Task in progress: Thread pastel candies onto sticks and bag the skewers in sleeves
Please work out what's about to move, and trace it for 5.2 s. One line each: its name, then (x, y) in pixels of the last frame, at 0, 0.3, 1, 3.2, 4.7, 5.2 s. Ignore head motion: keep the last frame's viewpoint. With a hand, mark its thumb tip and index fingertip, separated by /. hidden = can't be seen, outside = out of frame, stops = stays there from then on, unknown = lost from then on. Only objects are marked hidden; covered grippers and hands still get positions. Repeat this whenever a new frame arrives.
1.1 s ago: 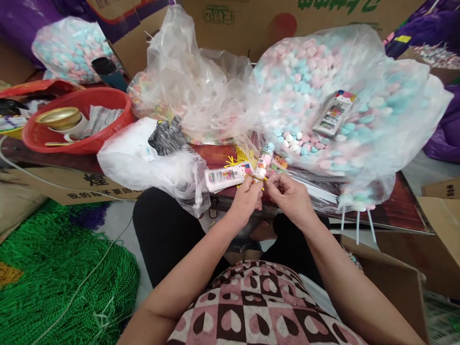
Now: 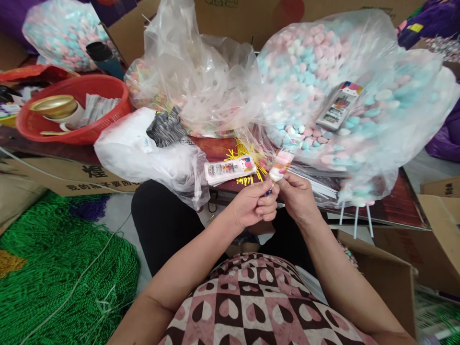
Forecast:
wrapped pastel candy skewer: (281, 163) (272, 160) (288, 161) hidden hidden hidden
clear printed candy sleeve: hidden hidden hidden (229, 165) (283, 196) (282, 184)
left hand: (275, 176)/(276, 193) (268, 165)/(267, 183) (278, 170)/(282, 163) (235, 151)/(236, 147) (284, 193)/(278, 193) (280, 183)/(277, 184)
right hand: (274, 178)/(272, 182) (273, 174)/(269, 178) (275, 177)/(277, 182) (367, 253)/(361, 247) (290, 186)/(290, 192) (376, 208)/(366, 207)

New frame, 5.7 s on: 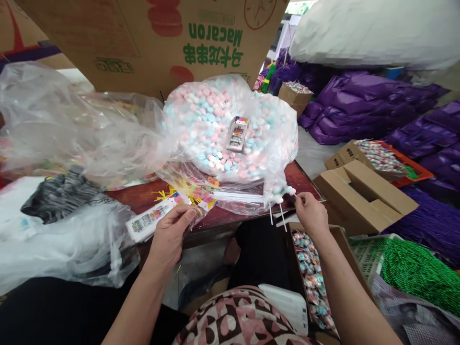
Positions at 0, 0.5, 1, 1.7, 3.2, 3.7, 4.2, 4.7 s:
pastel candy skewer on white stick: (290, 191) (309, 177) (245, 201) (238, 203) (192, 201) (234, 205) (234, 213) (235, 221)
clear printed candy sleeve: (197, 208) (179, 205) (180, 212) (180, 217) (191, 224) (184, 217) (191, 221) (196, 225)
left hand: (195, 209)/(194, 209) (186, 209)/(184, 209) (175, 215)/(174, 213) (176, 217)/(175, 212) (193, 218)/(195, 220) (179, 220)/(181, 219) (187, 223)/(187, 221) (191, 222)/(192, 221)
right hand: (297, 198)/(296, 198) (324, 198)/(320, 198) (270, 212)/(267, 211) (262, 214)/(262, 209) (205, 220)/(210, 222) (250, 219)/(248, 220) (255, 222)/(255, 221) (256, 224)/(258, 221)

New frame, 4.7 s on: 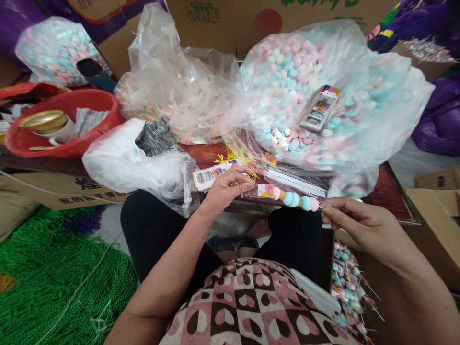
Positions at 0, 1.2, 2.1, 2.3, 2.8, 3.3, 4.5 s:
pastel candy skewer on white stick: (293, 200) (274, 187) (251, 169) (247, 176) (245, 182) (246, 183) (248, 185)
clear printed candy sleeve: (257, 190) (244, 158) (233, 141) (222, 141) (229, 155) (228, 159) (224, 156)
left hand: (253, 186)/(253, 185) (263, 166)/(227, 128) (260, 169)/(259, 161) (236, 147)/(246, 146) (231, 152)/(246, 155) (236, 153)/(244, 163) (241, 159)/(242, 163)
right hand: (324, 211)/(320, 210) (291, 205)/(287, 201) (265, 202)/(259, 203) (262, 205)/(257, 207) (262, 209)/(255, 213) (262, 208)/(257, 213) (265, 205)/(260, 210)

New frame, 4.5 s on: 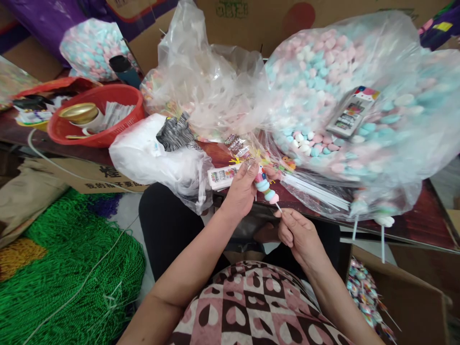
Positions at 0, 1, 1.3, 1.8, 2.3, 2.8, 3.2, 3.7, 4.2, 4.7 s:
pastel candy skewer on white stick: (266, 188) (275, 200) (275, 200) (274, 199) (266, 184) (269, 194) (269, 195) (271, 191) (267, 195) (269, 190)
clear printed candy sleeve: (244, 156) (283, 168) (284, 165) (288, 167) (249, 148) (242, 160) (244, 167) (251, 159) (249, 157) (247, 158)
left hand: (262, 161)/(262, 165) (276, 178)/(282, 196) (277, 179)/(284, 193) (275, 177)/(281, 199) (265, 166)/(266, 172) (261, 157)/(259, 155) (255, 166)/(260, 170) (274, 173)/(275, 176) (265, 163)/(268, 169) (271, 173)/(272, 179)
right hand: (282, 211)/(275, 215) (283, 195)/(282, 196) (282, 195)/(283, 197) (282, 196)/(285, 202) (275, 213)/(268, 208) (287, 217)/(282, 213) (286, 214)/(279, 218) (282, 208)/(275, 209) (281, 212)/(274, 218) (275, 210)/(273, 202)

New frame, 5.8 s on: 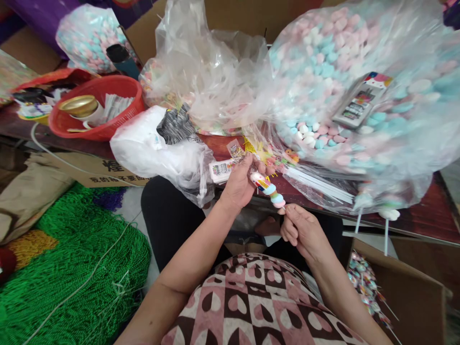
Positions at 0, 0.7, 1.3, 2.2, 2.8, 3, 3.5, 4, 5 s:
pastel candy skewer on white stick: (270, 190) (272, 192) (268, 187) (266, 188) (270, 187) (273, 182) (268, 185) (290, 182) (317, 162)
clear printed candy sleeve: (243, 160) (251, 164) (254, 162) (245, 152) (258, 155) (255, 151) (248, 153) (233, 155) (271, 169)
left hand: (253, 148)/(258, 162) (270, 163)/(271, 175) (277, 170)/(274, 171) (255, 146)/(266, 150) (282, 169)/(282, 168) (277, 165)/(273, 159) (259, 152)/(267, 156) (235, 146)/(246, 144) (257, 156)/(253, 163)
right hand: (285, 206)/(280, 213) (283, 205)/(280, 211) (279, 209)/(274, 209) (284, 212)/(276, 213) (279, 208)/(273, 211) (284, 207)/(277, 204) (277, 207)/(271, 205) (286, 201)/(281, 203) (294, 180)/(295, 186)

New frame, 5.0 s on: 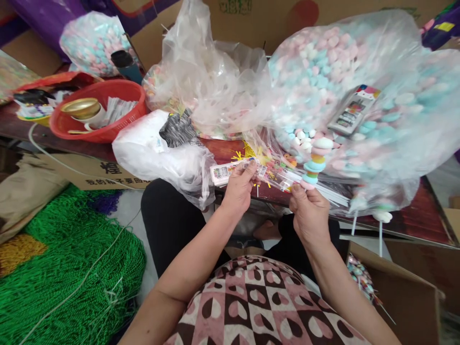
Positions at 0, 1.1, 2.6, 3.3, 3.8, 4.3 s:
pastel candy skewer on white stick: (315, 166) (301, 192) (278, 192) (269, 180) stops
clear printed candy sleeve: (272, 172) (258, 168) (258, 168) (255, 155) (251, 162) (257, 154)
left hand: (258, 160)/(254, 166) (239, 150)/(241, 160) (266, 156)/(264, 159) (276, 164)/(270, 167) (260, 153)/(266, 163) (275, 162)/(278, 174)
right hand: (293, 183)/(294, 189) (307, 214)/(293, 216) (293, 210)/(289, 207) (284, 207)/(275, 205) (290, 208)/(285, 205) (282, 209)/(277, 215)

